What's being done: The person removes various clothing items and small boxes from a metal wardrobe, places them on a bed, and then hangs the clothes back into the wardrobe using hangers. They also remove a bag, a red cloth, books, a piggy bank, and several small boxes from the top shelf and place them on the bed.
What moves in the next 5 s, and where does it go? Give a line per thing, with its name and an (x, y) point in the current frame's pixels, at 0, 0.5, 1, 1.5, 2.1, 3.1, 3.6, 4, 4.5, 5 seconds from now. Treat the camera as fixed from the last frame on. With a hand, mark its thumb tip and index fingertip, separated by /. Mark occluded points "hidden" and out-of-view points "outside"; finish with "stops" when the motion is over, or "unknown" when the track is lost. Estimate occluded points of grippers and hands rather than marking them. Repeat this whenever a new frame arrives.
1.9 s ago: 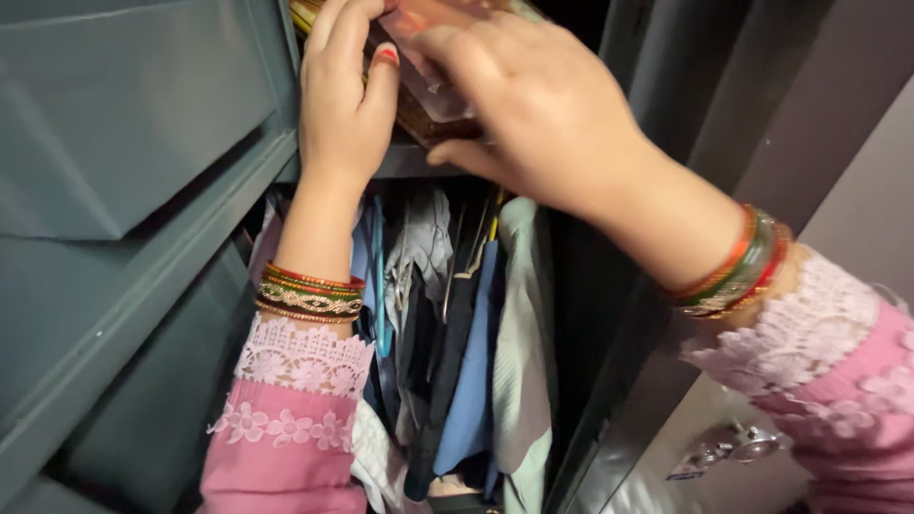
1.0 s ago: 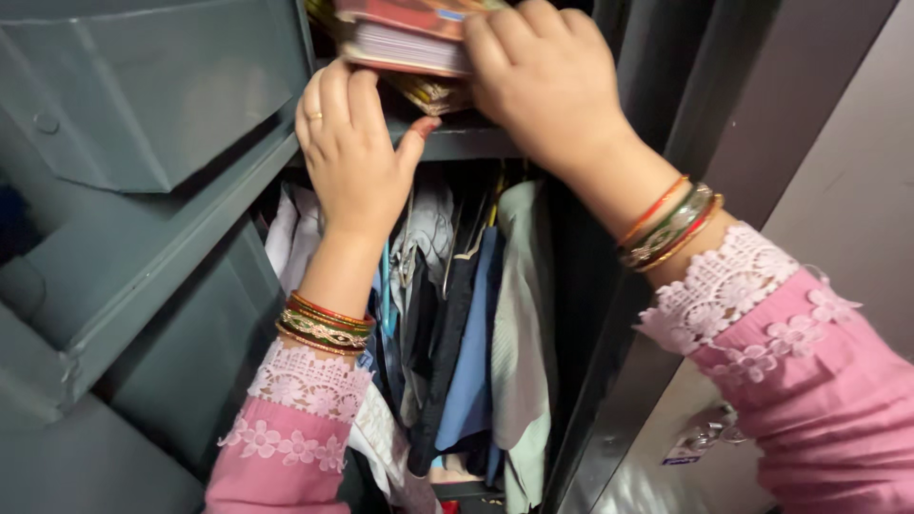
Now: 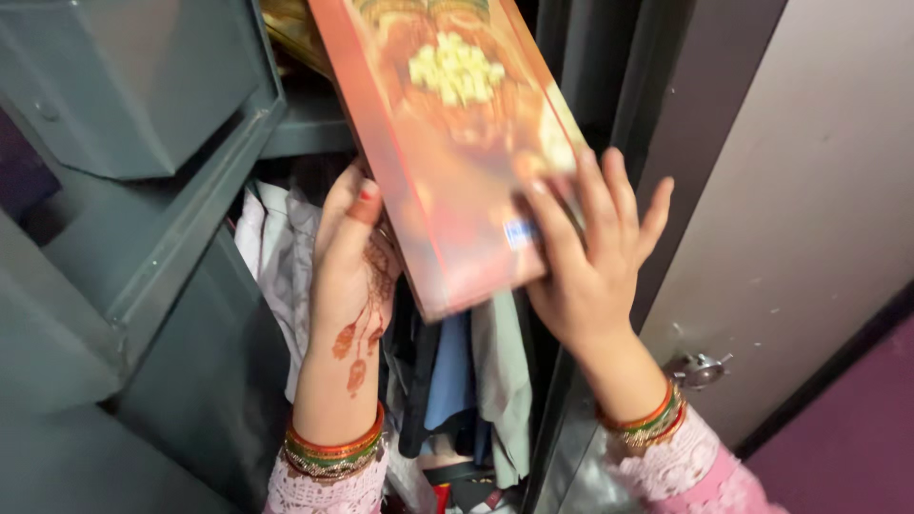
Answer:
red-orange photo album: (457, 136) (521, 378) outside outside outside hidden hidden hidden hidden hidden
yellow patterned album: (290, 31) (290, 31) (290, 31) (290, 31) (290, 31) (290, 31) (266, 51) (276, 84) (294, 141) (337, 279)
left hand: (370, 180)/(394, 145) (407, 319)/(425, 273) (548, 360)/(554, 375) (769, 471)/(767, 439) outside (447, 289)/(449, 253) (374, 230)/(378, 202) (287, 185)/(325, 147) (290, 222)/(347, 169) (226, 230)/(305, 164)
right hand: (534, 232)/(534, 190) (620, 448)/(613, 423) outside outside outside (491, 275)/(502, 260) (318, 100)/(335, 48) unknown

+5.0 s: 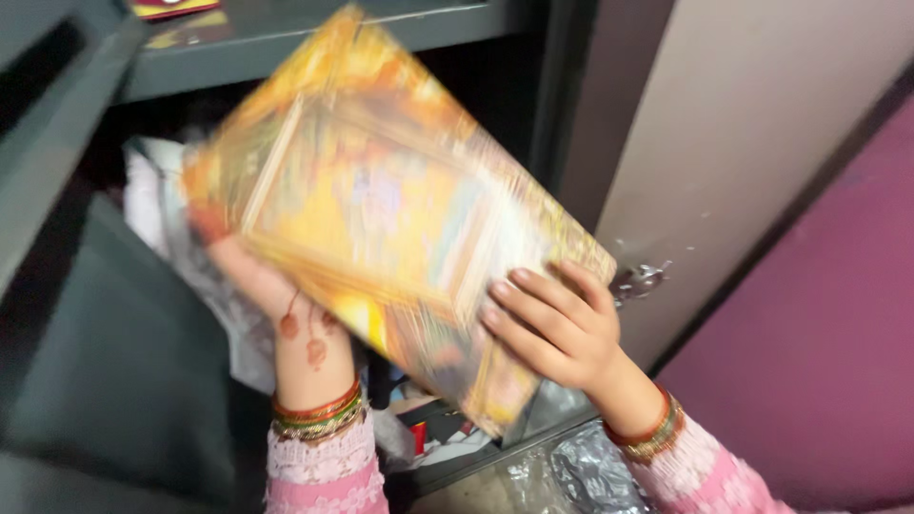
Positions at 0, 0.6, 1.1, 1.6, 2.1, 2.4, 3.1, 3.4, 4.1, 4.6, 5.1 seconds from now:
yellow patterned album: (393, 221) (767, 401) outside outside outside hidden hidden hidden hidden hidden hidden
brown cardboard sheet: hidden hidden hidden hidden hidden hidden hidden hidden (266, 42) (326, 46) (338, 45)
left hand: (208, 207)/(276, 132) (573, 303)/(597, 294) (692, 362)/(705, 376) (691, 376)/(707, 391) (667, 358)/(680, 341) (546, 295)/(544, 256) (258, 56)/outside (269, 54)/(248, 1) (233, 40)/outside (344, 109)/(279, 87) (335, 90)/(265, 58)
right hand: (497, 313)/(487, 305) (855, 505)/(890, 466) outside outside (671, 404)/(666, 412) (528, 293)/(527, 272) (304, 18)/(309, 13) (301, 23)/(324, 32) (280, 86)/(308, 93) (373, 138)/(373, 60) (323, 143)/(296, 72)

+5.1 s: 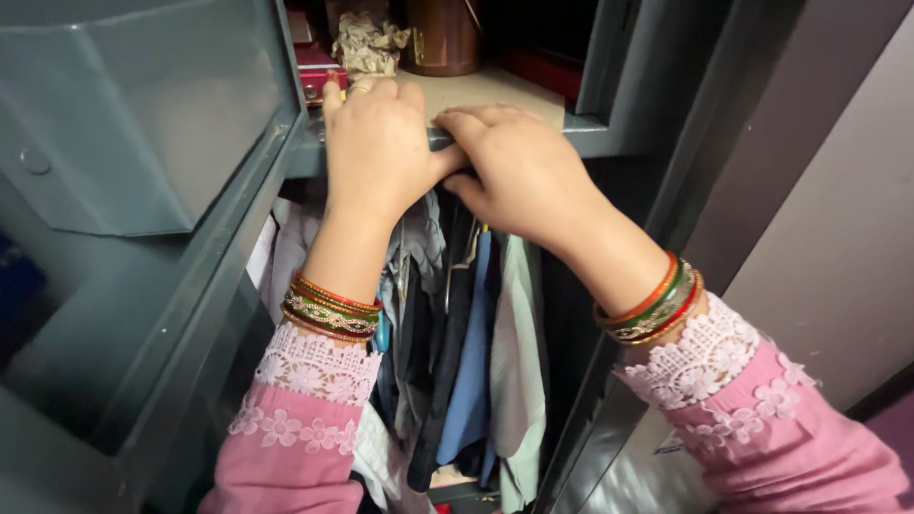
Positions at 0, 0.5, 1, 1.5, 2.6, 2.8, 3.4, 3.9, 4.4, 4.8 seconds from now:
brown cardboard sheet: (478, 97) (447, 108) (440, 100) (435, 77) (428, 94) (426, 104) (427, 122) (444, 135) (469, 138) (476, 135)
wooden piggy bank with pink padlock: (440, 36) (440, 36) (440, 36) (440, 36) outside outside (459, 19) (473, 30) (503, 31) (502, 28)
left hand: (465, 134)/(411, 104) (423, 139)/(389, 142) (416, 129)/(381, 136) (427, 148)/(398, 136) (407, 134)/(407, 101) (410, 147)/(411, 111) (405, 172)/(402, 142) (414, 174)/(406, 144) (423, 172)/(411, 129) (423, 163)/(411, 127)
right hand: (454, 180)/(444, 118) (493, 140)/(472, 129) (494, 131)/(469, 123) (496, 153)/(481, 138) outside outside (426, 10)/outside (444, 7)/outside (491, 14)/outside (488, 3)/outside

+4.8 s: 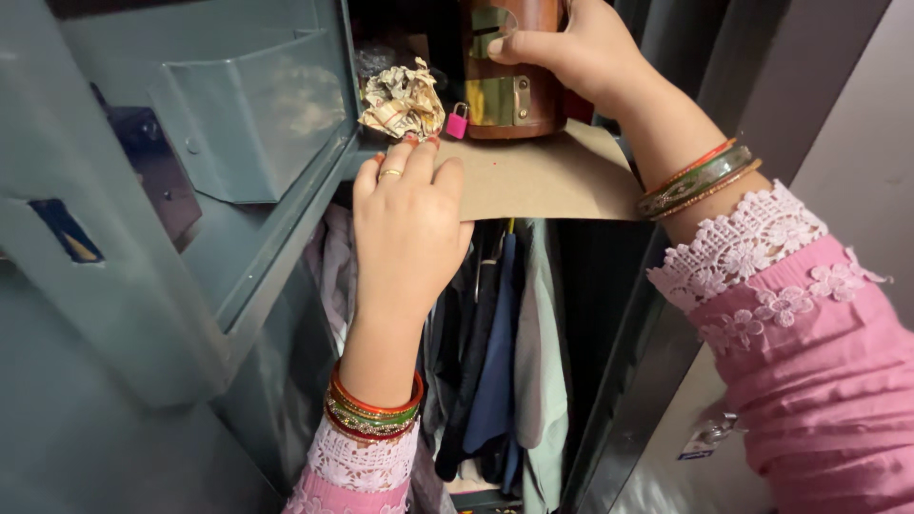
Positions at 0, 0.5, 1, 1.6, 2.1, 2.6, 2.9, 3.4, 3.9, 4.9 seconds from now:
brown cardboard sheet: (526, 176) (507, 174) (508, 172) (445, 113) stops
wooden piggy bank with pink padlock: (514, 69) (505, 63) (544, 73) (553, 84) (645, 192) outside outside outside outside outside
crumpled newspaper bundle: (401, 100) (401, 100) (401, 100) (394, 81) (388, 65) (739, 337) outside hidden hidden outside
left hand: (461, 202)/(449, 170) (462, 209)/(455, 162) (463, 206)/(452, 166) (341, 77)/(328, 29) (374, 115)/(377, 39) (709, 364)/(738, 335) outside/(817, 509) outside outside outside
right hand: (505, 50)/(516, 14) (483, 44)/outside outside/(530, 23) (608, 42)/(536, 38) (724, 182)/(646, 114) (856, 476)/outside outside outside outside outside

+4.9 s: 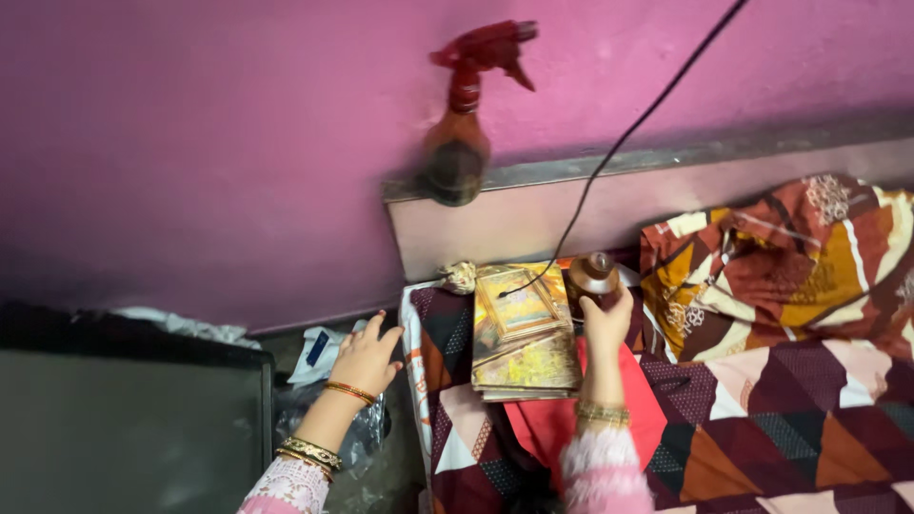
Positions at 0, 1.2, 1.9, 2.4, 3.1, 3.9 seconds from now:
wooden piggy bank with pink padlock: (594, 283) hidden hidden hidden hidden (582, 307)

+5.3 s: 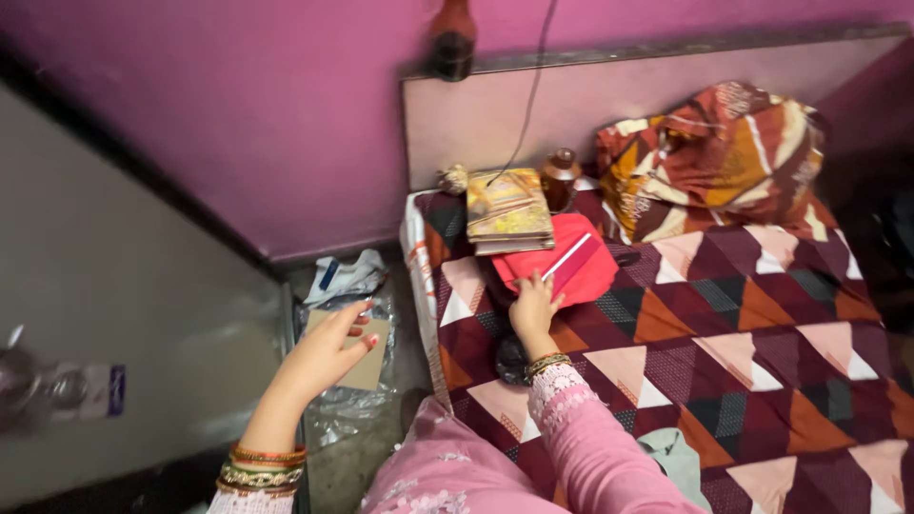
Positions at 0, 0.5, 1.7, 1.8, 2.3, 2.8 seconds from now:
long slim red box: (568, 263) (512, 283) hidden hidden hidden hidden
left hand: (374, 341)/(368, 304) (253, 399)/(228, 352) unknown
right hand: (520, 301)/(514, 283) (281, 358)/(281, 344) unknown

